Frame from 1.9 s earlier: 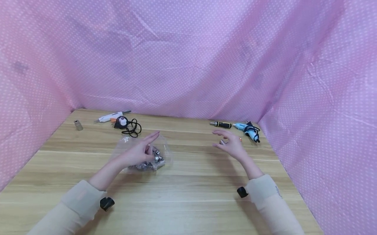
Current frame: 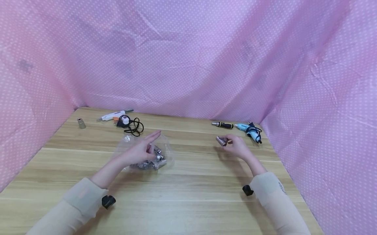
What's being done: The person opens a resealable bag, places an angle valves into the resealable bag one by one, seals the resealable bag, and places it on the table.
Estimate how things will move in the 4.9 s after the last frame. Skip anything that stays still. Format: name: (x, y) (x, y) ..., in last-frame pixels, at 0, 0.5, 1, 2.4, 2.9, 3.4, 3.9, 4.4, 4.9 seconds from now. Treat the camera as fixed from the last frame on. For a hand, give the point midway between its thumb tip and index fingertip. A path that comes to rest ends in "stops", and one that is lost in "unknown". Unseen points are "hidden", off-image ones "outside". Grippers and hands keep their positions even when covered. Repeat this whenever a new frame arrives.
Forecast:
clear resealable bag of metal valves: (150, 155) (150, 155) (150, 155) (150, 155) (151, 155) (154, 153) (170, 150) (182, 139) (190, 142)
silver metal angle valve: (221, 141) (213, 136) (194, 139) hidden hidden hidden hidden hidden hidden
left hand: (155, 145) (155, 145) (155, 145) (156, 145) (156, 146) (153, 152) (161, 169) (159, 138) (168, 119)
right hand: (221, 143) (212, 139) (192, 142) (163, 145) (165, 139) (171, 136) (181, 126) (204, 115) (215, 116)

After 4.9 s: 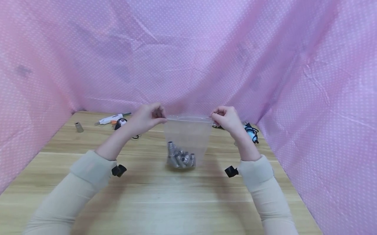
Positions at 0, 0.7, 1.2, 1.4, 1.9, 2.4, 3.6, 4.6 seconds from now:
left hand: (164, 120) (168, 118) (168, 120) (168, 121) (166, 121) (168, 121) (174, 123) (167, 120)
right hand: (211, 116) (209, 114) (173, 117) (168, 119) (170, 121) (174, 122) (188, 125) (207, 123)

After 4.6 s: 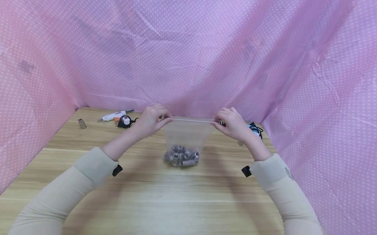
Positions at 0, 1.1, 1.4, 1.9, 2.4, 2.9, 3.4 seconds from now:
clear resealable bag of metal valves: (186, 141) (186, 140) (188, 140) (191, 141) (185, 150) (179, 150) (178, 148)
left hand: (171, 120) (171, 140) (176, 152) (178, 157) (169, 159) (162, 156) (168, 158)
right hand: (211, 123) (214, 122) (215, 120) (219, 119) (207, 125) (195, 129) (188, 134)

